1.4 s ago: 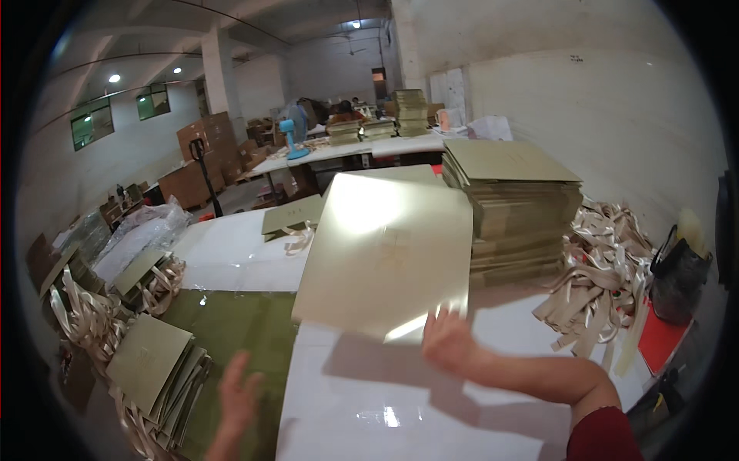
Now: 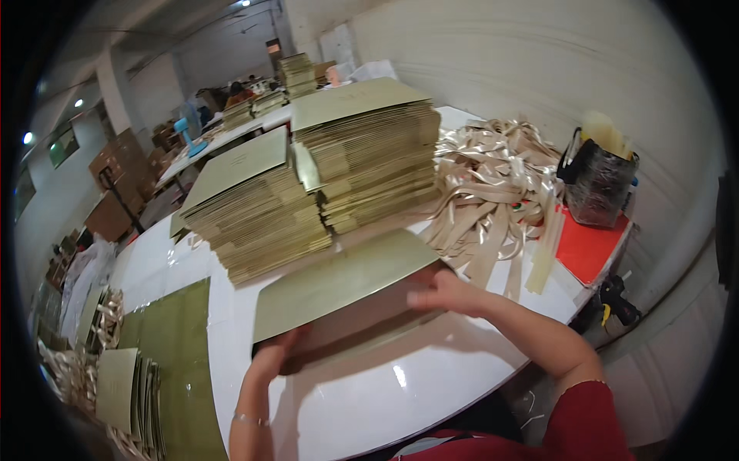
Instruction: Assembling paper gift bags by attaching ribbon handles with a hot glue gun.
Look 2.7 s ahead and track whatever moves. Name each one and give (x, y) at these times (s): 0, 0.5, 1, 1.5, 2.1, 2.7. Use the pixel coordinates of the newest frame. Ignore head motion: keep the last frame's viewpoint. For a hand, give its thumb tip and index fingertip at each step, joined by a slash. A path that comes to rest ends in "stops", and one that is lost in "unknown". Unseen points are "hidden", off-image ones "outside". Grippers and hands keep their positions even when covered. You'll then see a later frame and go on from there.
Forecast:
gold paper gift bag: (346, 295) (359, 329) (357, 298) (339, 303) stops
beige satin ribbon: hidden hidden (515, 273) (511, 288) (428, 345) (379, 434)
left hand: (312, 335)/(311, 334) (289, 421)/(283, 393) (315, 379)/(314, 386) (392, 389)/(387, 359) (376, 397)/(375, 400) (244, 397)/(251, 405)
right hand: (412, 310)/(401, 283) (464, 351)/(464, 326) (507, 298)/(507, 299) (465, 326)/(456, 325) (492, 267)/(479, 267) (434, 334)/(432, 341)

